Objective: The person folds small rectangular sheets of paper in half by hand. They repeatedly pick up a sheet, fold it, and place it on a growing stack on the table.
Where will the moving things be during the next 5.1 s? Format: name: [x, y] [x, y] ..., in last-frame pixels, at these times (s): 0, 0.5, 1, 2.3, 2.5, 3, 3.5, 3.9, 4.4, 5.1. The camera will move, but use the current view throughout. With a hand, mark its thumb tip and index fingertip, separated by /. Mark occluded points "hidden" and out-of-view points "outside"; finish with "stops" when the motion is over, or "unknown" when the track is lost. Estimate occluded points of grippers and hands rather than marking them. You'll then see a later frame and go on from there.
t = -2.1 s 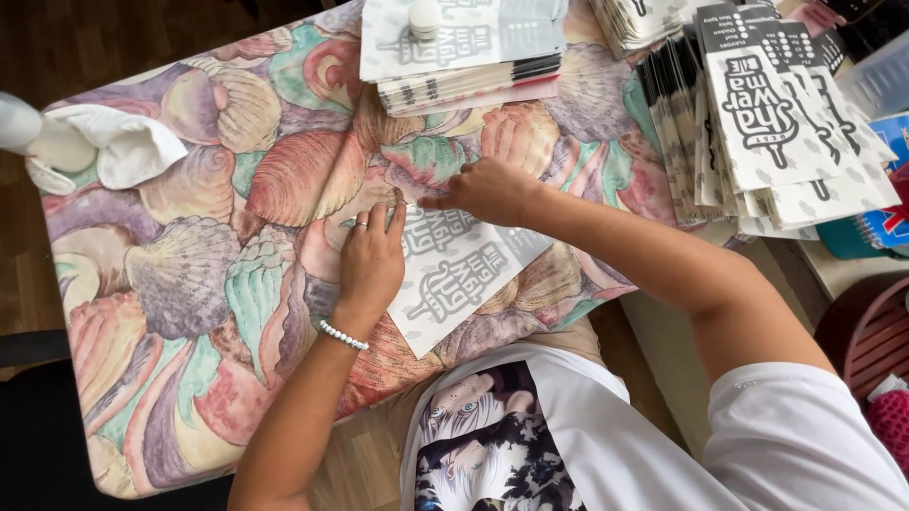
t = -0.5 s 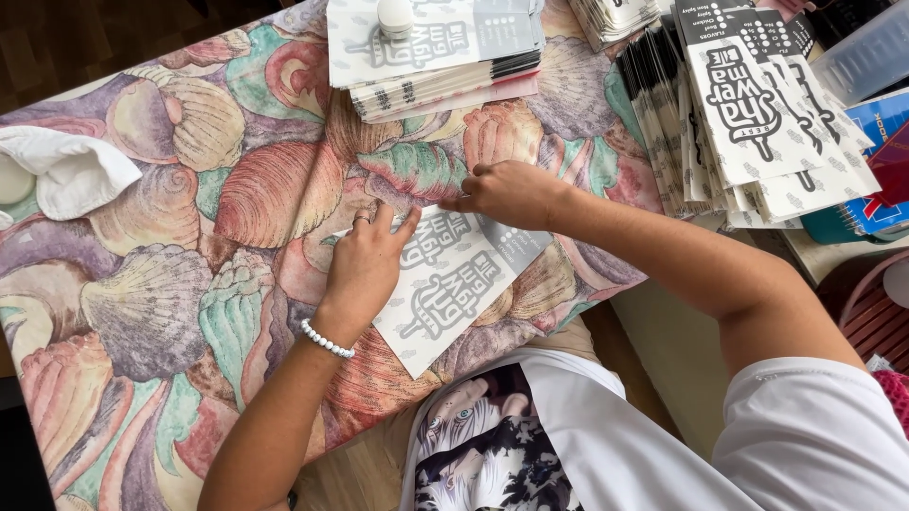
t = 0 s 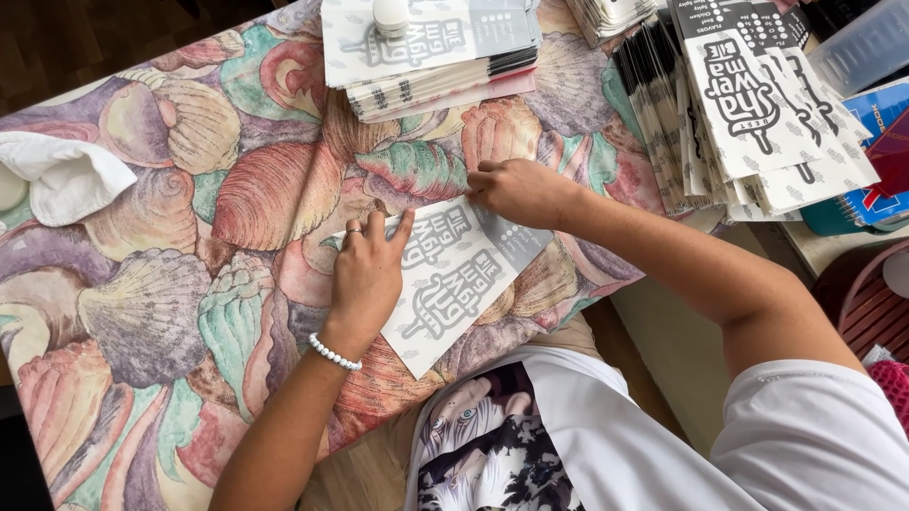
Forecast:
printed shawarma wrapper sheet: [447, 273] [449, 270] [444, 273] [439, 278] [438, 272] [432, 275] [450, 272] [470, 244] [427, 186] [471, 228]
left hand: [389, 250]/[407, 217] [373, 249]/[394, 223] [360, 262]/[372, 226] [363, 261]/[377, 228] [368, 261]/[377, 228] [367, 261]/[370, 231] [450, 240]/[432, 197] [454, 215]/[443, 194] [402, 207]/[395, 212] [390, 236]/[378, 210]
right hand: [482, 199]/[482, 200] [515, 187]/[519, 194] [471, 192]/[462, 190] [476, 211]/[469, 209] [512, 203]/[508, 203] [458, 214]/[461, 218] [512, 199]/[509, 199] [506, 201]/[547, 126] [479, 186]/[475, 171] [444, 190]/[439, 182]

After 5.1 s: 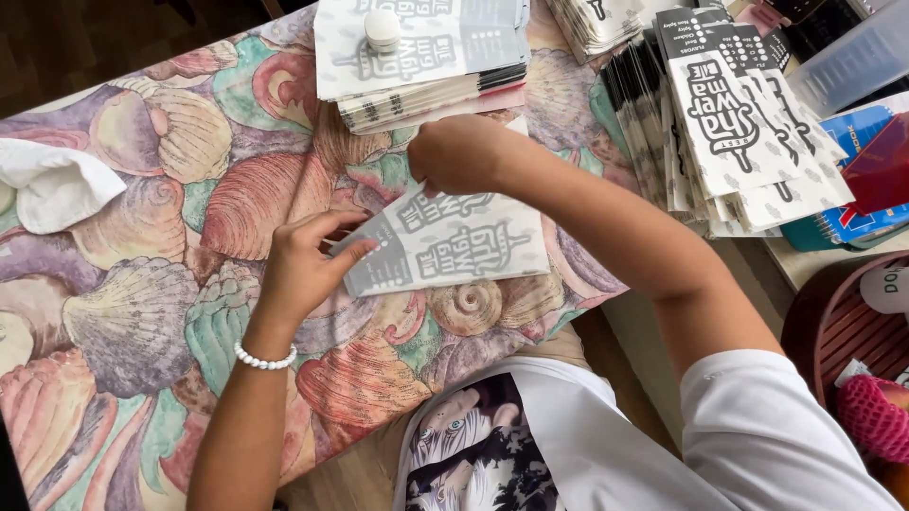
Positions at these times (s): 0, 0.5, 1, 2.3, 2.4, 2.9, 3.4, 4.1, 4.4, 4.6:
printed shawarma wrapper sheet: [457, 234] [432, 203] [443, 228] [435, 237] stops
left hand: [375, 241]/[363, 216] [334, 238]/[340, 232] [367, 281]/[375, 275] [351, 280]/[344, 270] [350, 281]/[342, 270] [347, 279]/[344, 269] [372, 294]/[383, 294] [390, 316]/[396, 284] stops
right hand: [431, 196]/[427, 188] [410, 256]/[413, 249] [424, 306]/[413, 294] [416, 279]/[412, 279] [413, 279]/[411, 279] [411, 279]/[411, 279] [433, 273]/[430, 273] [476, 263]/[474, 259] [444, 272]/[439, 270] [437, 271]/[431, 272]

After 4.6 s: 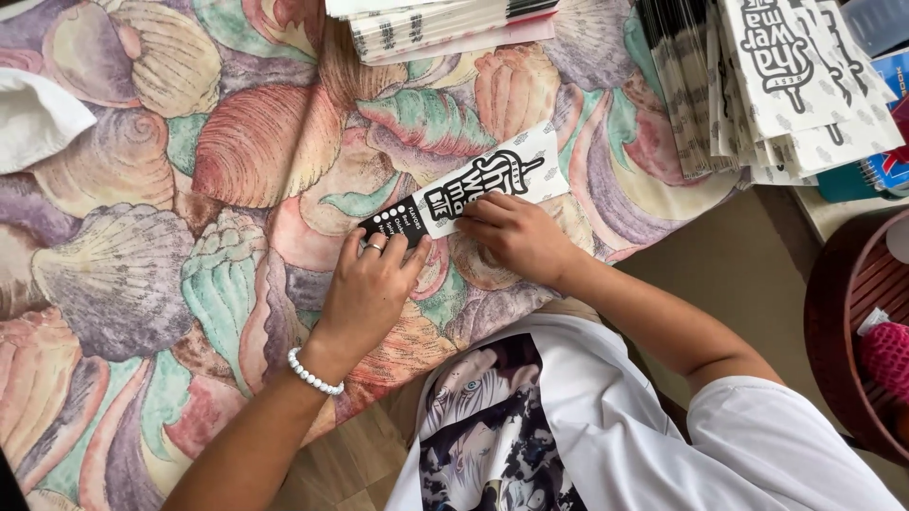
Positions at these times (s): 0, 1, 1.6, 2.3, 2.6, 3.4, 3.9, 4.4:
printed shawarma wrapper sheet: [466, 192] [466, 190] [466, 189] [465, 190] [469, 192] [471, 188] [482, 167] [472, 185]
left hand: [410, 276]/[423, 247] [405, 263]/[416, 244] [389, 253]/[407, 250] [382, 254]/[412, 249] [385, 252]/[408, 242] [407, 264]/[438, 232] [411, 240]/[439, 238] [388, 244]/[440, 227]
right hand: [466, 227]/[459, 228] [464, 231]/[459, 230] [520, 212]/[508, 212] [533, 211]/[529, 207] [533, 211]/[532, 208] [529, 211]/[516, 211] [429, 198]/[414, 192] [557, 112]/[559, 144]

